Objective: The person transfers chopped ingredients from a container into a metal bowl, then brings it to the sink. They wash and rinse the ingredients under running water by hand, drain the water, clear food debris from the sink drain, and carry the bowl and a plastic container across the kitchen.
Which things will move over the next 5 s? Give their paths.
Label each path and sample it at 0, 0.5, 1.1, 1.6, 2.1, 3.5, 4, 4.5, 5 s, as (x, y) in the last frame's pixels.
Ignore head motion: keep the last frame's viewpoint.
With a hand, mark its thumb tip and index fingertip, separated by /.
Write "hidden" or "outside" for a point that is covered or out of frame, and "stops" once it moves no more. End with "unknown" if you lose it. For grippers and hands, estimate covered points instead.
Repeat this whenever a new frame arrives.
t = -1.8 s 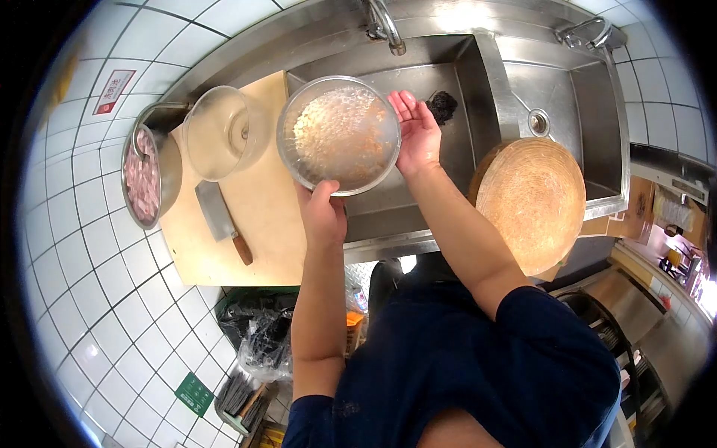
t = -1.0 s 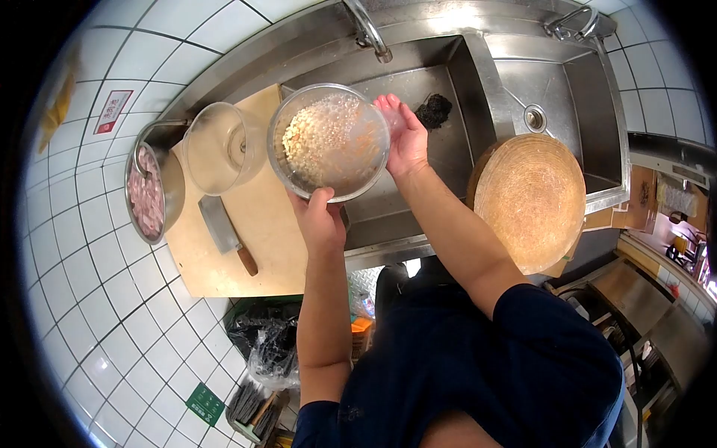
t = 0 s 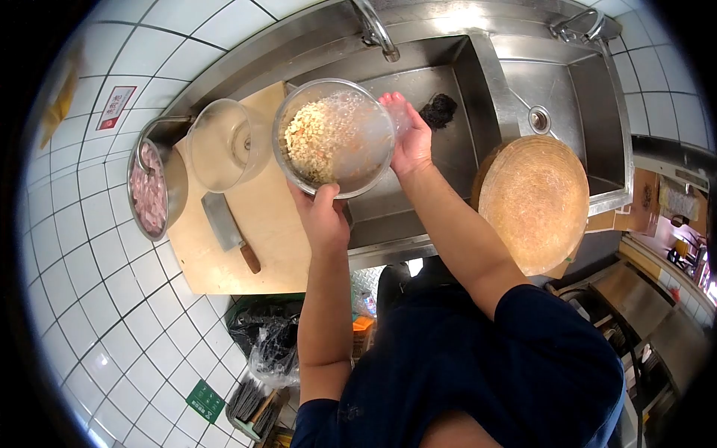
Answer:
metal bowl of chopped ingredients: (334, 138) (333, 137) (332, 135) (331, 133) (330, 132) (329, 130) (325, 132) (320, 135) (296, 189)
left hand: (331, 186)/(302, 156) (335, 189)/(298, 156) (335, 187)/(295, 154) (333, 185)/(294, 153) (333, 184)/(291, 151) (335, 180)/(284, 158) unknown

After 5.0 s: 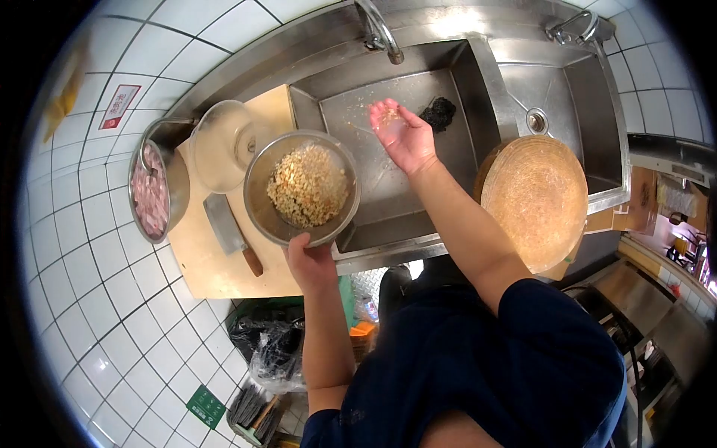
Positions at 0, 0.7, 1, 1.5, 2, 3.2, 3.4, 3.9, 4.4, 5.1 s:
metal bowl of chopped ingredients: (301, 188) (284, 279) (280, 301) (278, 322) (312, 392) (297, 287) (300, 269) (292, 256) stops
handful of food scraps: (390, 116) (372, 149) (372, 161) (270, 176) (238, 337) hidden hidden hidden hidden hidden
left hand: (305, 238)/(291, 213) (294, 320)/(286, 296) (294, 339)/(286, 318) (297, 353)/(285, 338) (334, 408)/(324, 402) (303, 327)/(296, 304) (308, 310)/(302, 287) (301, 288)/(297, 272) stops
right hand: (402, 108)/(392, 102) (384, 135)/(366, 134) (381, 149)/(362, 148) (268, 162)/(254, 168) (240, 339)/(242, 342) (418, 97)/(421, 82) (407, 66)/(412, 58) (397, 144)/(401, 142) (396, 155)/(396, 144) (395, 154)/(396, 142)

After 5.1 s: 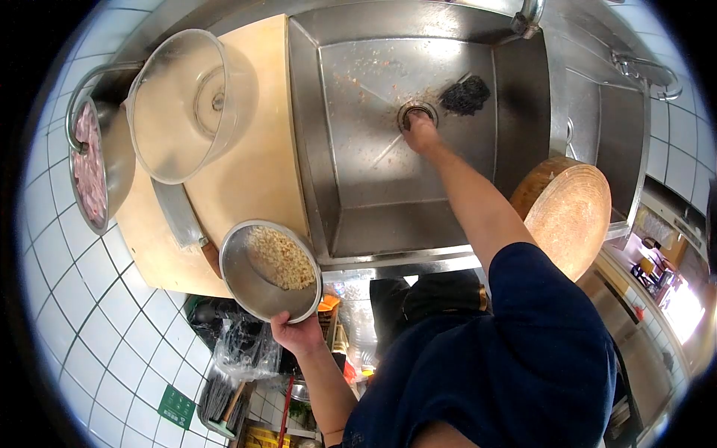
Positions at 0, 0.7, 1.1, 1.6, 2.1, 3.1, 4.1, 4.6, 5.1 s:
dark steel wool scrubber: (464, 95) (481, 85) stops
right hand: (407, 130)/(411, 115) (449, 88)/(460, 76) (396, 108)/(405, 82) (324, 94)/(325, 70) (389, 129)/(409, 107) (377, 200)/(358, 184) (402, 113)/(425, 96) (411, 53)/(424, 39) (362, 80)/(358, 56)

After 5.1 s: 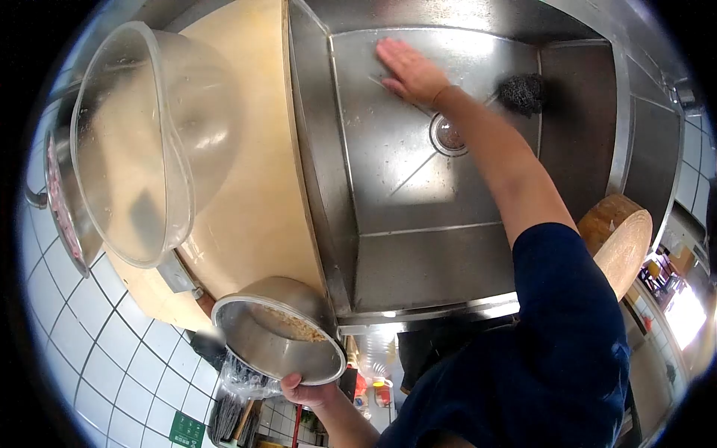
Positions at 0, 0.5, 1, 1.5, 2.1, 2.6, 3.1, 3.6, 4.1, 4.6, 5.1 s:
right hand: (388, 79)/(384, 48) (350, 129)/(338, 96) (381, 111)/(401, 75) (448, 113)/(470, 86) (382, 155)/(385, 120) (407, 226)/(386, 207) (444, 229)/(422, 217) (481, 159)/(505, 143) (470, 155)/(498, 161) (485, 122)/(513, 121) (421, 110)/(437, 79)

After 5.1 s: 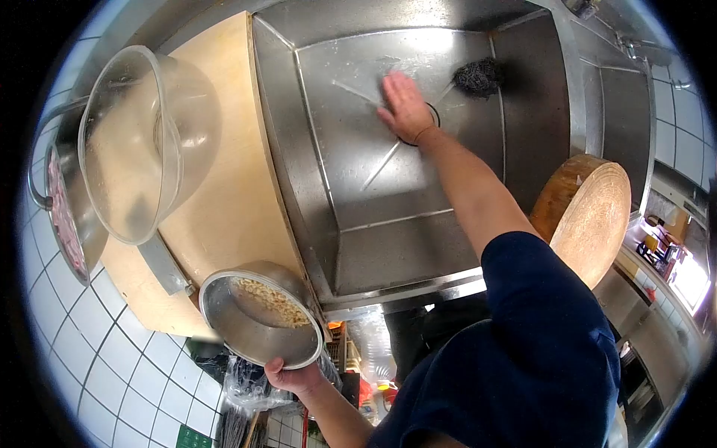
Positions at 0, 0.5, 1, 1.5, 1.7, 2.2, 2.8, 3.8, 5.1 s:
round metal drain strainer: (414, 122) (414, 122) (414, 120) (415, 121) (413, 120) (375, 117) (360, 122) (396, 184) (388, 223)
left hand: (277, 360)/(262, 324) (275, 361)/(261, 325) (275, 361)/(262, 326) (276, 361)/(263, 325) (276, 362)/(263, 326) (277, 362)/(262, 324) (260, 353)/(256, 331) (345, 379)/(348, 369) (353, 383)/(352, 375)
right hand: (381, 106)/(392, 75) (406, 146)/(415, 118) (411, 122)/(412, 117) (410, 123)/(408, 117) (410, 121)/(409, 117) (373, 121)/(376, 118) (367, 140)/(365, 97) (392, 187)/(402, 114) (386, 196)/(417, 117)

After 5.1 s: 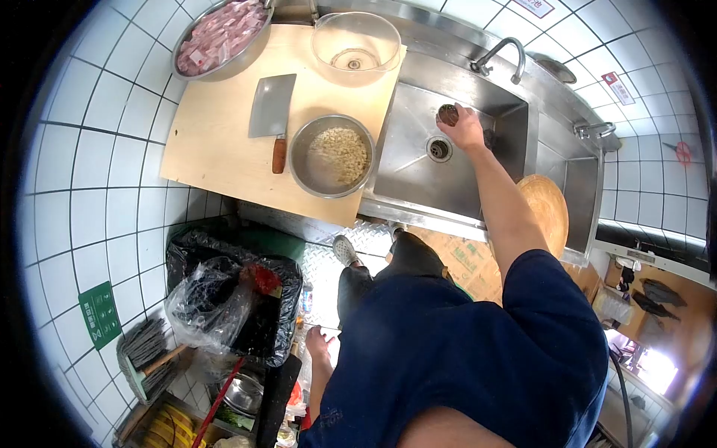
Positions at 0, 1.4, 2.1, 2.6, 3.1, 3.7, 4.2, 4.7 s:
round metal drain strainer: (448, 115) (212, 290) (356, 126) (450, 134) (457, 134) stops
left hand: (319, 327)/(318, 323) (351, 357)/(348, 355) (313, 318)/(309, 311) (340, 301)/(332, 297) (350, 276)/(343, 274) stops
right hand: (441, 124)/(459, 105) (240, 283)/(226, 273) (348, 148)/(374, 107) (439, 148)/(458, 141) (483, 76)/(489, 67) (495, 92)/(479, 93) (497, 76)/(480, 80) (502, 81)/(486, 82)

